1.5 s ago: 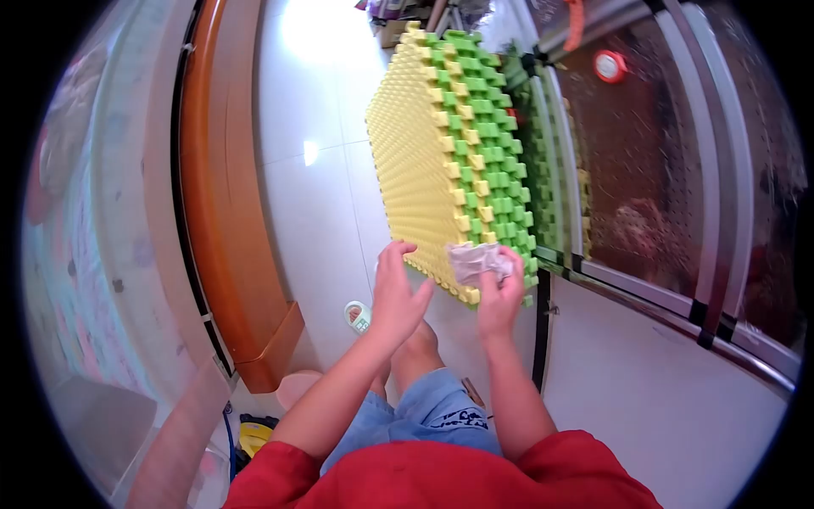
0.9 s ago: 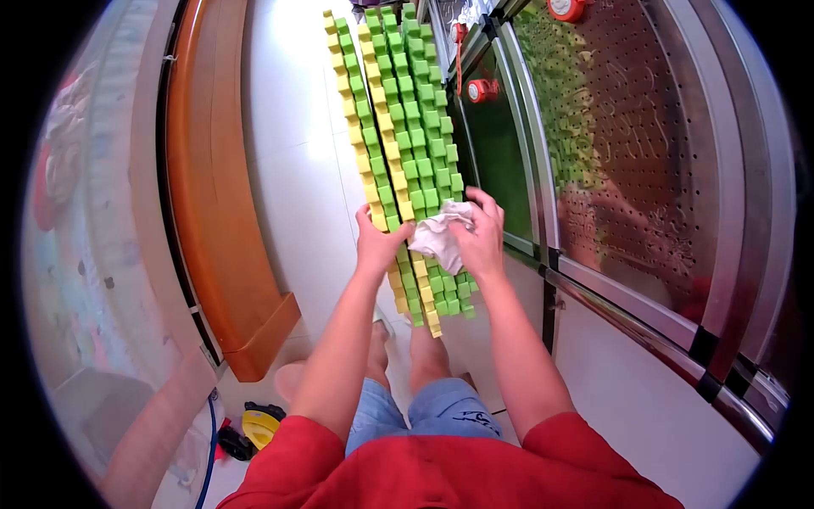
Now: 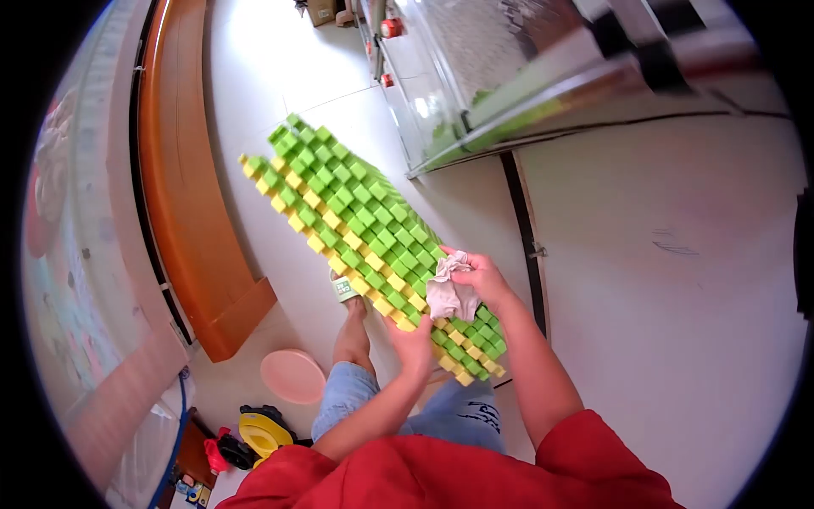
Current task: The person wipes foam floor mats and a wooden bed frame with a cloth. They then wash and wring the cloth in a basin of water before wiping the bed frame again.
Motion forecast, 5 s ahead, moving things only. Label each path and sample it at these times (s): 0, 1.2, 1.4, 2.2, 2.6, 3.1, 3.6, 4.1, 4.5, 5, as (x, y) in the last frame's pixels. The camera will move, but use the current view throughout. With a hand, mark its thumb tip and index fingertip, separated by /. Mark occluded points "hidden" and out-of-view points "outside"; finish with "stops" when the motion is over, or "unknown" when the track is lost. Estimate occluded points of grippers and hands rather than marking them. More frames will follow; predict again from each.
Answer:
stack of green and yellow foam mats: (371, 242) (468, 219) (463, 221) (468, 215) (473, 214) (481, 209) (271, 260) stops
small white cloth: (452, 288) (493, 296) (499, 273) (518, 278) (516, 290) (440, 319) (237, 286) (183, 265) (149, 245) (110, 217)
left hand: (426, 317)/(396, 301) (284, 246)/(263, 241) (283, 215)/(300, 205) (294, 269)/(314, 252) (323, 255)/(335, 247) (337, 225)/(352, 220) (215, 294)/(235, 285) (174, 270)/(177, 269) (144, 256)/(150, 250) (105, 229)/(115, 223)
right hand: (449, 276)/(440, 249) (511, 290)/(504, 281) (519, 268)/(514, 257) (536, 275)/(531, 258) (533, 284)/(526, 271) (457, 312)/(448, 298) (236, 280)/(241, 272) (179, 259)/(186, 253) (143, 242)/(151, 237) (103, 215)/(112, 210)

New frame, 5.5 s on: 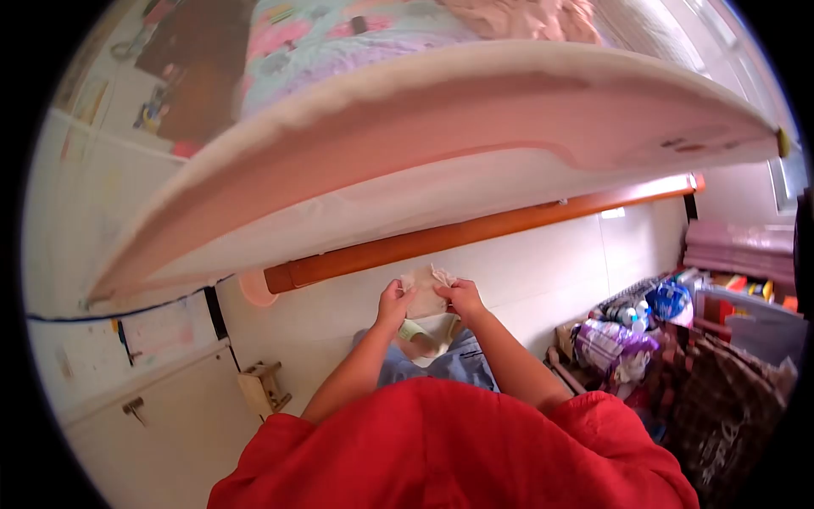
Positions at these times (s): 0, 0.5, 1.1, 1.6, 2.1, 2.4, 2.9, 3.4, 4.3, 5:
small white cloth: (426, 290) (423, 265) (423, 254) (413, 271) (407, 284) (404, 288) (410, 265) (407, 251) (378, 259) (371, 262)
left hand: (414, 288)/(412, 287) (378, 278)/(376, 274) (369, 262)/(368, 259) (399, 274)/(406, 275) (392, 284)/(394, 284) (387, 288)/(393, 290) (371, 273)/(373, 269) (364, 268)/(368, 267) stops
right hand: (433, 287)/(435, 288) (420, 262)/(420, 260) (433, 252)/(425, 244) (418, 269)/(415, 261) (422, 283)/(412, 283) (421, 290)/(417, 284) (416, 268)/(413, 259) (413, 258)/(408, 248) (389, 269)/(378, 259) (379, 270)/(370, 261)

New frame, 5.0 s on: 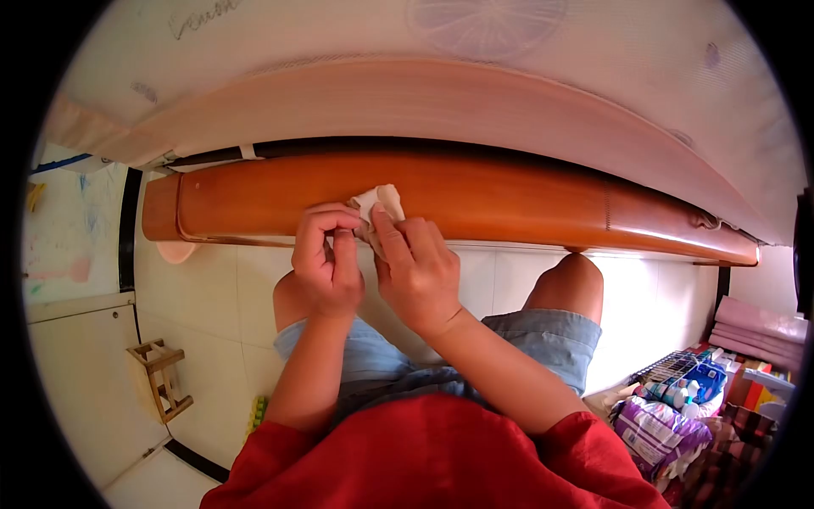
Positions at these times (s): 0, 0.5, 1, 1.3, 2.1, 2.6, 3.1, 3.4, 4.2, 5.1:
small white cloth: (378, 214) (499, 205) (488, 206) (473, 196) (440, 179) (439, 177) (453, 189) (395, 192) (360, 182) (395, 175)
left hand: (340, 226)/(350, 223) (358, 202)/(373, 192) (370, 200)/(384, 203) (370, 201)/(384, 204) (371, 205)/(386, 206) (328, 214)/(337, 216) (361, 249)/(370, 239) (358, 249)/(365, 236) (353, 240)/(342, 226) (397, 248)/(405, 204)
right hand: (391, 245)/(379, 207) (507, 233)/(509, 199) (471, 267)/(463, 198) (464, 263)/(453, 193) (426, 236)/(411, 178) (433, 224)/(418, 167) (458, 251)/(445, 190) (416, 239)/(397, 192) (368, 234)/(361, 190) (395, 240)/(402, 174)

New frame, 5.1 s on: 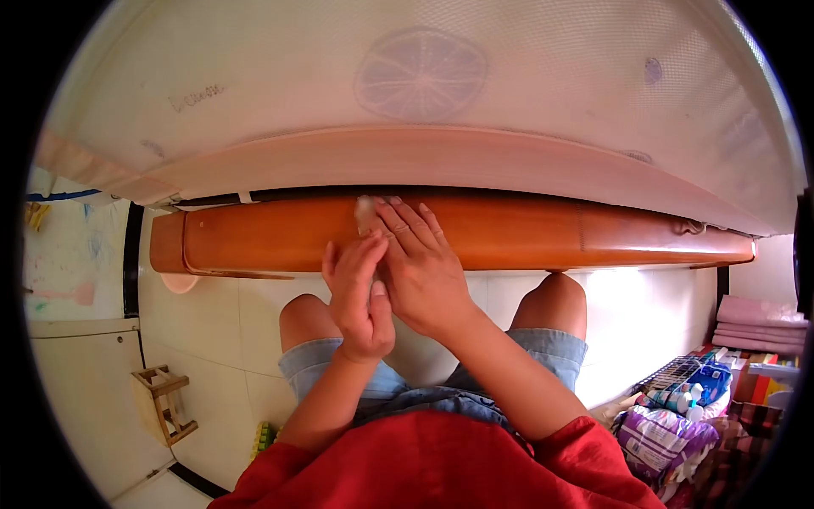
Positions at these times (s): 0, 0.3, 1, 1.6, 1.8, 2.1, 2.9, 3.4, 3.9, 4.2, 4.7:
small white cloth: (373, 216) (436, 216) (374, 225) (317, 251) (363, 301) (386, 285) (366, 244) (325, 246) (321, 246) (341, 248) (443, 250)
left hand: (376, 282)/(381, 243) (438, 277)/(450, 242) (366, 303)/(364, 282) (328, 329)/(325, 314) (313, 323)/(309, 305) (356, 291)/(350, 278) (292, 289)/(285, 253) (307, 297)/(285, 260) (309, 297)/(280, 262) (324, 291)/(301, 260) (362, 284)/(354, 250)
right hand: (376, 274)/(379, 215) (437, 252)/(444, 209) (380, 254)/(377, 217) (349, 268)/(323, 249) (377, 303)/(356, 285) (409, 268)/(380, 259) (384, 271)/(368, 250) (339, 274)/(325, 250) (335, 284)/(318, 250) (358, 282)/(339, 254) (452, 275)/(443, 250)

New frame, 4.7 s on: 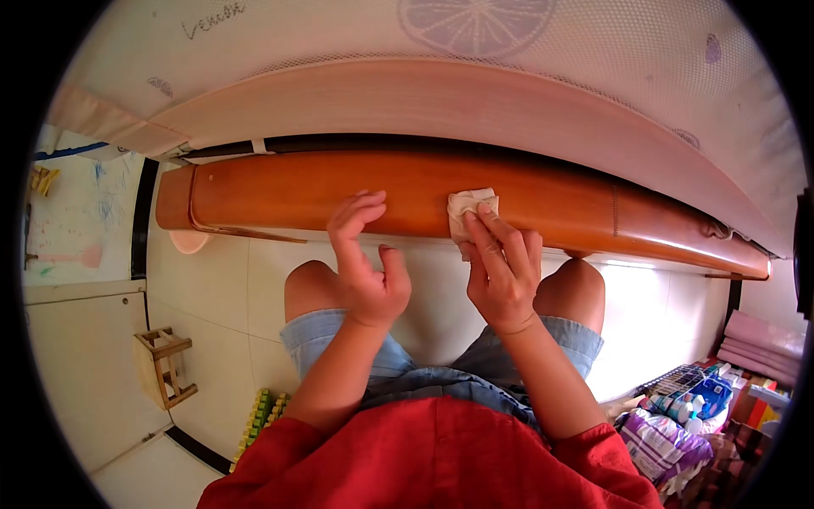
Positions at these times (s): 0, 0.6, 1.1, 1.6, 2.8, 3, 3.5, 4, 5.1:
small white cloth: (472, 216) (419, 198) (488, 211) (432, 197) (474, 207) (469, 208) (454, 192) (417, 170) (423, 168)
left hand: (380, 246)/(375, 207) (384, 246)/(382, 202) (394, 241)/(391, 202) (388, 243)/(379, 199) (393, 224)/(410, 226) (384, 208)/(397, 211) (378, 219)/(391, 225) (355, 212)/(369, 218) (390, 203)/(399, 212)
right hand: (480, 245)/(473, 215) (420, 246)/(417, 197) (486, 234)/(487, 204) (434, 223)/(430, 201) (466, 228)/(475, 194) (464, 235)/(461, 198) (454, 213)/(456, 183) (411, 200)/(407, 155) (419, 214)/(422, 169)

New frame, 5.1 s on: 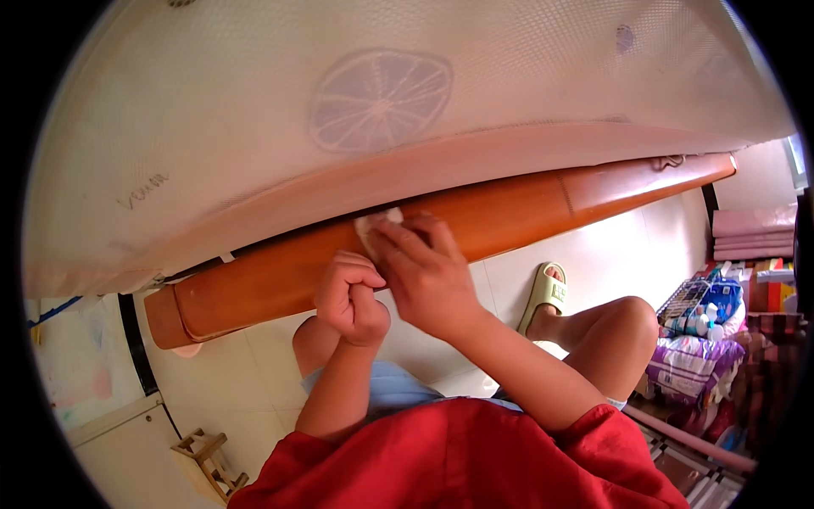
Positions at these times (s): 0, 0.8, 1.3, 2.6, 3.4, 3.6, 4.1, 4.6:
small white cloth: (379, 230) (368, 241) (405, 224) (464, 228) (485, 232) (517, 227) (563, 219) (511, 221)
left hand: (362, 273)/(373, 279) (337, 276)/(345, 285) (353, 266)/(369, 269) (363, 266)/(378, 268) (381, 270)/(397, 270) (448, 253)/(466, 257) (464, 249)/(481, 254) (448, 243)/(465, 246)
right hand: (390, 271)/(378, 232) (383, 280)/(368, 256) (414, 260)/(400, 224) (471, 260)/(461, 234) (490, 258)/(488, 239) (525, 252)/(518, 233) (555, 237)/(561, 217) (517, 248)/(512, 229)

